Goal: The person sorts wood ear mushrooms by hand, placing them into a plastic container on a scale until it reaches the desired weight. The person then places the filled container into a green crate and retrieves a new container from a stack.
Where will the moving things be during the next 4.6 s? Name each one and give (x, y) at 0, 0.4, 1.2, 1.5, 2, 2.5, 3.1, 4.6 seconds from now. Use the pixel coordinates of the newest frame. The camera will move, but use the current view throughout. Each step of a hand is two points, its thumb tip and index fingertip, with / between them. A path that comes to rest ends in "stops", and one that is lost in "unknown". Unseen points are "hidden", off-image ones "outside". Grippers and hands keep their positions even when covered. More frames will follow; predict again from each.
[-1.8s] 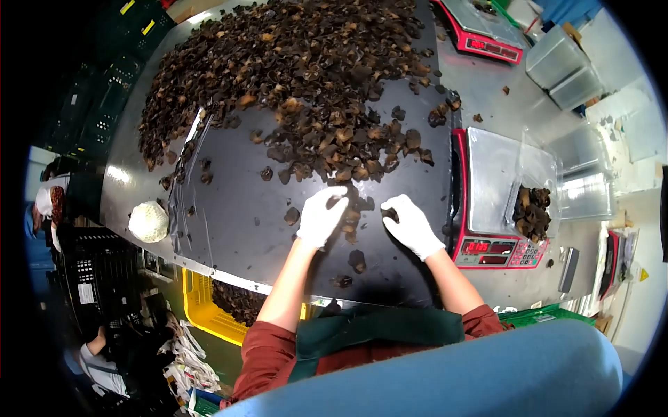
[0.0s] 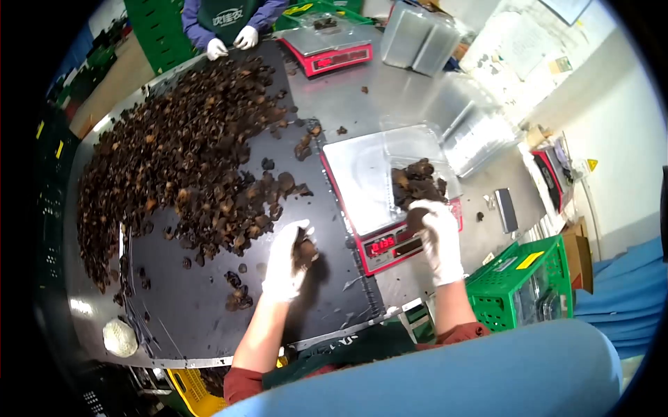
clear plastic clamshell container: (417, 175) (417, 175) (417, 175) (417, 175) (424, 175) (445, 166) (444, 169) (447, 304)
handful of wood ear mushrooms: (416, 219) (446, 189) hidden hidden hidden hidden hidden hidden
handful of wood ear mushrooms: (305, 250) (418, 172) hidden hidden hidden hidden hidden hidden
left hand: (292, 224)/(301, 225) (431, 171)/(423, 162) (377, 171)/(375, 158) (391, 211)/(376, 190) (390, 219)/(382, 197) (373, 254)/(374, 244) (395, 205)/(394, 208) (392, 279)/(393, 265)
right hand: (426, 217)/(419, 204) (447, 188)/(448, 176) (478, 169)/(474, 161) (457, 148)/(452, 140) (438, 177)/(436, 170) (402, 219)/(396, 197) (472, 142)/(462, 132) (474, 303)/(470, 270)

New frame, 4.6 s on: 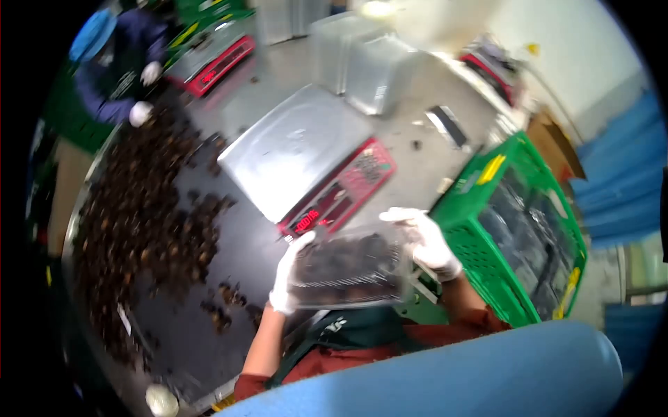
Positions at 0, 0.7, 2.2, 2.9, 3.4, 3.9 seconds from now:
clear plastic clamshell container: (349, 269) (544, 251) hidden hidden hidden hidden
clear plastic clamshell container: hidden hidden (318, 42) (289, 144) stops
handful of wood ear mushrooms: hidden hidden hidden (213, 305) (226, 294) (226, 269)
handful of wood ear mushrooms: hidden hidden hidden hidden (199, 331) (199, 298)
left hand: (312, 255)/(312, 239) (371, 274)/(376, 255) (276, 339)/(249, 327) (218, 333)/(216, 328) (199, 321)/(196, 316) (201, 300)/(194, 290)
right hand: (404, 251)/(389, 214) (557, 260)/(557, 266) (349, 64)/(354, 63) (233, 300)/(224, 295) (231, 286)/(229, 283) (232, 272)/(228, 267)

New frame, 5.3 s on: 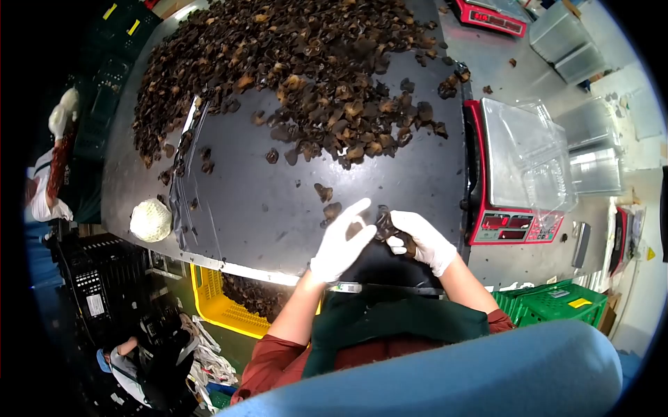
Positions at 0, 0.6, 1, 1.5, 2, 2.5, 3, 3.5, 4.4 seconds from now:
handful of wood ear mushrooms: (390, 228) (400, 231) (406, 233) (389, 248) (384, 247) (495, 209) (548, 196) stops
handful of wood ear mushrooms: (354, 229) (349, 236) (352, 241) (378, 261) (354, 260) hidden hidden hidden hidden
left hand: (373, 231)/(367, 205) (339, 224)/(352, 220) (342, 227)/(357, 223) (388, 268)/(391, 233) (377, 264)/(360, 225) (263, 254)/(259, 246) (295, 225)/(283, 209) (322, 204)/(325, 194) (328, 201)/(324, 183)
right hand: (392, 215)/(382, 219) (411, 213)/(406, 202) (407, 215)/(397, 210) (395, 235)/(375, 234) (387, 240)/(365, 235) (511, 195)/(499, 185) (560, 183)/(566, 169) (396, 240)/(394, 232) (543, 205)/(540, 192)

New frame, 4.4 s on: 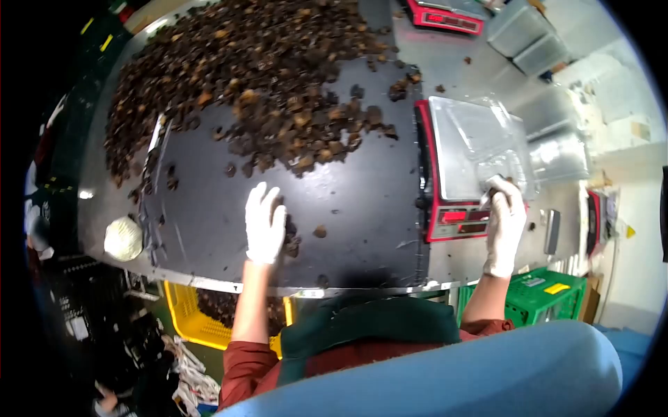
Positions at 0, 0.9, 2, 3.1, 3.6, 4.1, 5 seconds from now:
handful of wood ear mushrooms: hidden hidden hidden hidden hidden (350, 239) (359, 217)
left hand: (282, 209)/(277, 192) (277, 277)/(275, 274) (236, 127)/(222, 117) (302, 256)/(298, 251) (311, 267)/(309, 247) (307, 276)/(305, 262) (294, 264)/(285, 247)
right hand: (496, 193)/(492, 181) (402, 206)/(399, 201) (384, 106)/(388, 99) (352, 250)/(339, 239) (346, 268)/(326, 248) (388, 253)/(386, 234) (358, 200)/(351, 202)

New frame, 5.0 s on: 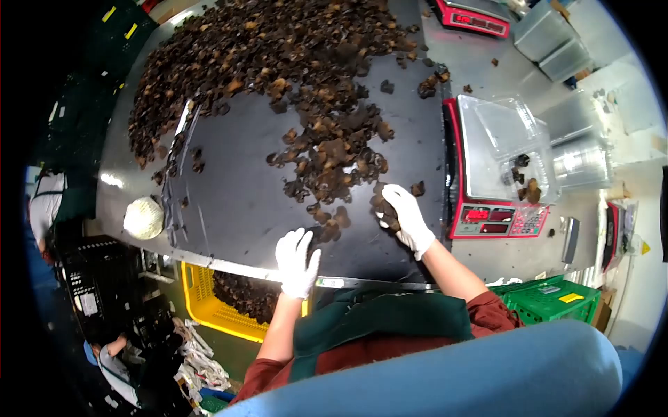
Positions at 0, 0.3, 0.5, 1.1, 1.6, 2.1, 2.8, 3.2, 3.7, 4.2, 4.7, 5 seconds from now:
handful of wood ear mushrooms: (385, 208) (435, 211) (541, 188) (532, 174) stops
handful of wood ear mushrooms: hidden hidden hidden (292, 243) (247, 250) (276, 246) (313, 240) (309, 242) (315, 243) (308, 210) (320, 219) (329, 223)
handful of wood ear mushrooms: hidden hidden hidden hidden hidden hidden (368, 222) (360, 231) (400, 198) (368, 193) (376, 210) (408, 219)
left hand: (317, 252)/(309, 234) (319, 244)/(311, 222) (329, 245)/(320, 222) (279, 226)/(291, 222) (233, 229)/(238, 225) (324, 217)/(317, 205) (318, 247)/(315, 232) (318, 241)/(310, 224) (316, 235)/(315, 221) (325, 209)/(318, 201) (313, 205)/(326, 202) (323, 207)/(334, 201)
right hand: (386, 191)/(378, 193) (447, 187)/(434, 192) (552, 177)/(550, 171) (344, 236)/(337, 220) (286, 295)/(268, 270) (379, 207)/(369, 199) (387, 236)/(371, 237) (367, 237)/(359, 220) (383, 195)/(392, 193) (358, 193)/(360, 187) (371, 192)/(360, 194) (410, 200)/(395, 200)

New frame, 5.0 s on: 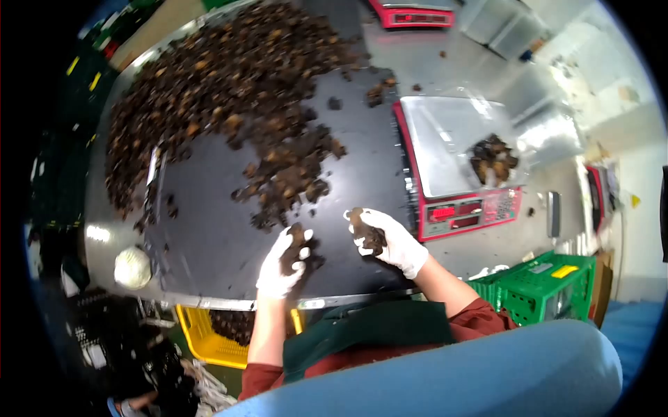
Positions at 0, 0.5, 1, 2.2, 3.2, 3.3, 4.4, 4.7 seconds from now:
clear plastic clamshell container: (484, 146) (477, 146) (470, 160) (462, 154) stops
handful of wood ear mushrooms: (294, 248) (346, 223) (469, 162) hidden hidden hidden hidden hidden
handful of wood ear mushrooms: (366, 232) (507, 163) hidden hidden hidden hidden hidden hidden
handful of wood ear mushrooms: hidden hidden hidden (311, 268) (248, 241) (254, 220) (220, 270) (220, 273)
left hand: (286, 235)/(297, 226) (341, 206)/(350, 195) (471, 158)/(472, 147) (287, 253)/(304, 251) (260, 230)/(254, 228) (268, 213)/(256, 207) (209, 262)/(211, 251) (204, 265)/(210, 259)
right hand: (365, 214)/(351, 216) (500, 164)/(506, 144) (503, 190)/(506, 175) (309, 228)/(304, 214) (325, 215)/(321, 210) (306, 206)/(298, 194) (277, 202)/(264, 189) (298, 195)/(283, 187)

